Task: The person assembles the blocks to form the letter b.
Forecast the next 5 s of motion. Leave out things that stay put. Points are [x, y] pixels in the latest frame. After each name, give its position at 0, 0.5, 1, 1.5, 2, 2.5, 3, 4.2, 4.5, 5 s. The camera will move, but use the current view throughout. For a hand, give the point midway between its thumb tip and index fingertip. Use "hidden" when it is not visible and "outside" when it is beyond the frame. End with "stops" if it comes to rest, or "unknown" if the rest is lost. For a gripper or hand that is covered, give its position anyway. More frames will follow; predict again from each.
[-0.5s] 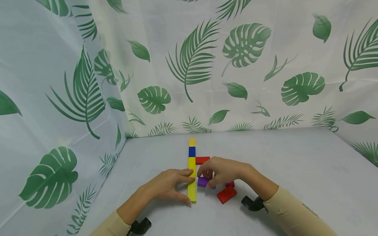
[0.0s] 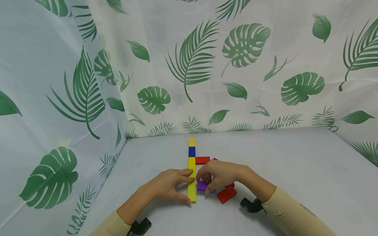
purple block: [206, 187] [205, 190] [205, 192] [205, 194] stops
right hand: [210, 187] [210, 190] [210, 193] [210, 194] [210, 195] [209, 196] [212, 193] [229, 197] stops

